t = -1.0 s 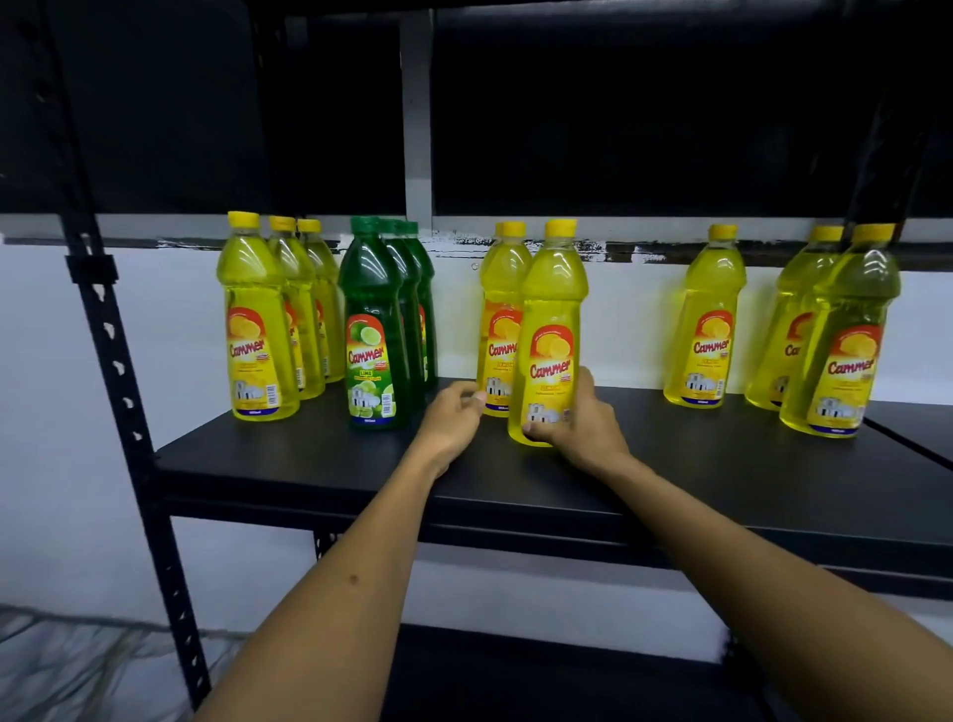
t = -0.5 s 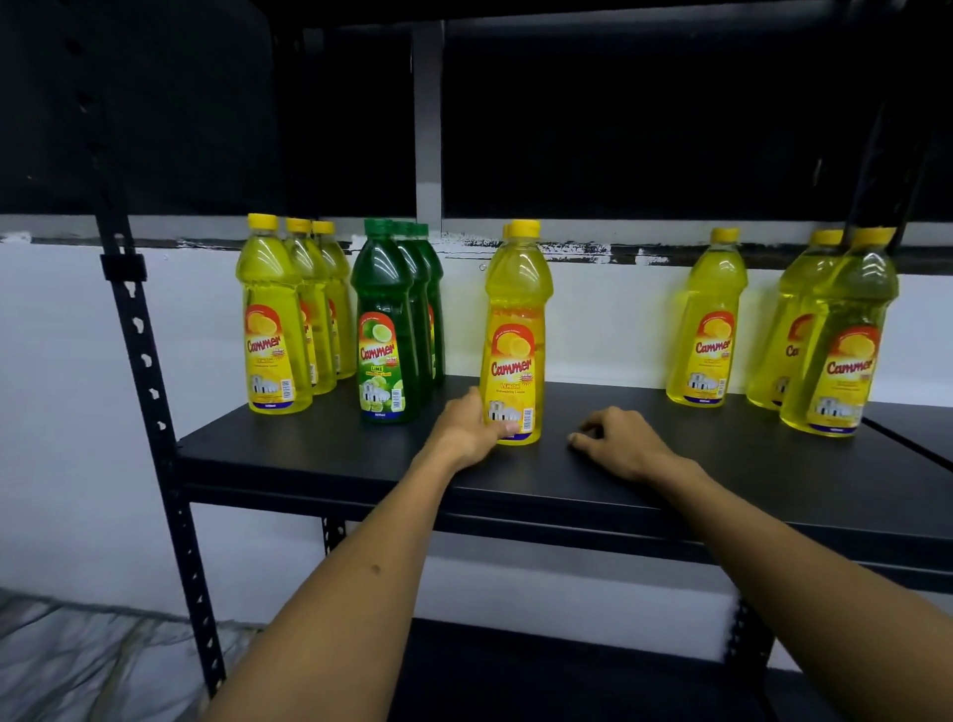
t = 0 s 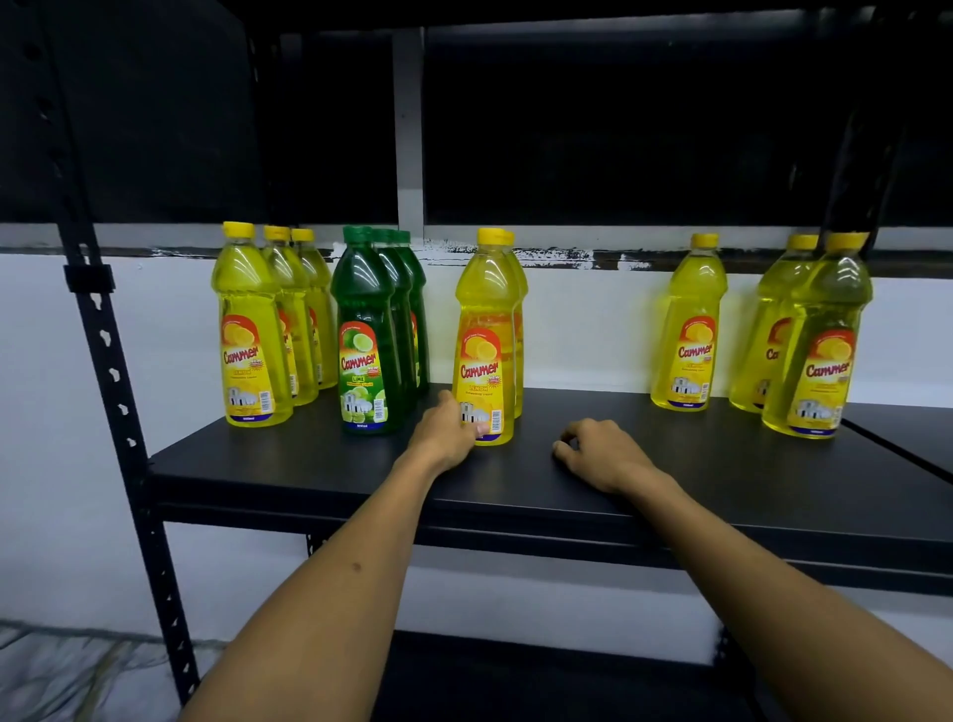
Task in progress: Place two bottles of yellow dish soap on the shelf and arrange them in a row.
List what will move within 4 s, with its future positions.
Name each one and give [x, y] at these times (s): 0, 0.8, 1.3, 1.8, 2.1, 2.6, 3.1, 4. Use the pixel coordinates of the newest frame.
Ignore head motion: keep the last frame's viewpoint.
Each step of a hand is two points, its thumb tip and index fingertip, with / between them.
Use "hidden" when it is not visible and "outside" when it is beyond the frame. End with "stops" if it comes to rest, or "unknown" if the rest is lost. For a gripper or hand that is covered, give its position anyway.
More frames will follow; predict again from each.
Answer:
yellow dish soap bottle: [689, 325] [689, 325] [692, 323] [668, 322] [617, 318] [602, 316] [587, 318] [587, 318]
yellow dish soap bottle: [822, 338] [822, 338] [822, 338] [822, 338] [822, 338] [822, 338] [822, 338] [791, 340]
left hand: [485, 423]/[462, 406] [568, 452]/[561, 449] [599, 423]/[582, 423] [593, 415]/[565, 418] [594, 413]/[563, 415] [593, 413]/[564, 413] [597, 417]/[569, 416] [589, 417]/[570, 420]
right hand: [556, 441]/[565, 447] [633, 447]/[641, 455] [667, 397]/[705, 376] [642, 390]/[679, 362] [594, 392]/[630, 366] [581, 389]/[617, 363] [693, 410]/[706, 393] [744, 410]/[805, 388]

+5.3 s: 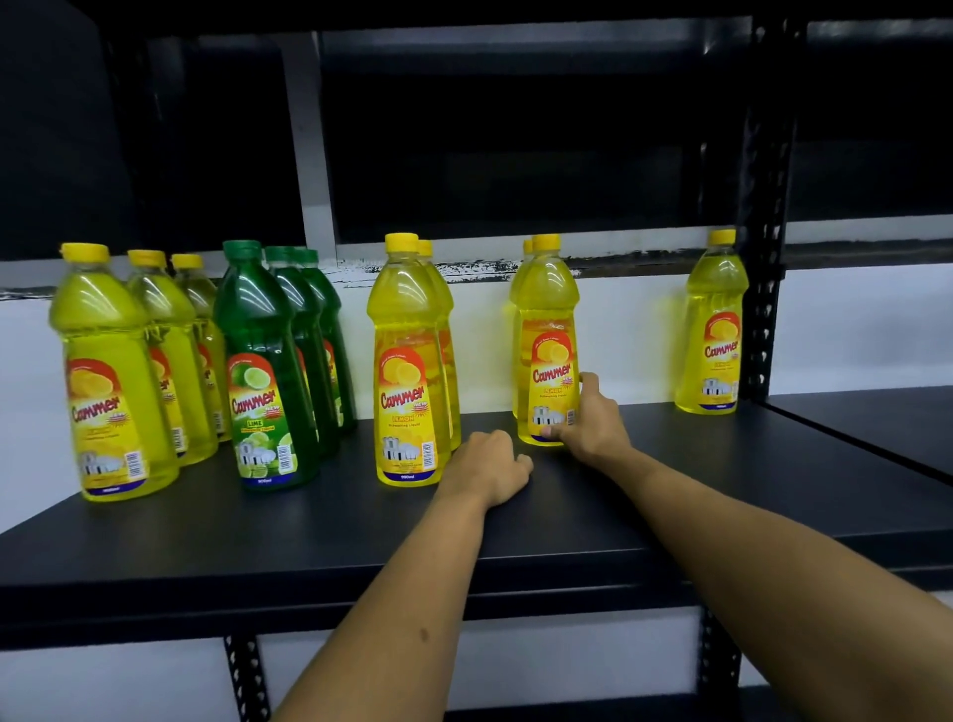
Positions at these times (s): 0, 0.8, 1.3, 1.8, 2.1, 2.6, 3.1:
yellow dish soap bottle: [712, 323] [718, 322] [706, 324] [655, 346] [610, 356] [557, 355] [555, 356]
left hand: [522, 452]/[503, 458] [530, 442]/[505, 442] [540, 437]/[531, 433] [524, 444]/[509, 456] [506, 449]/[498, 457] [500, 460]/[493, 456] [506, 472]/[499, 476]
right hand: [537, 432]/[570, 389] [689, 395]/[732, 369] [678, 395]/[724, 381] [644, 445]/[649, 414] [590, 465]/[614, 426] [532, 450]/[568, 421] [534, 470]/[576, 455]

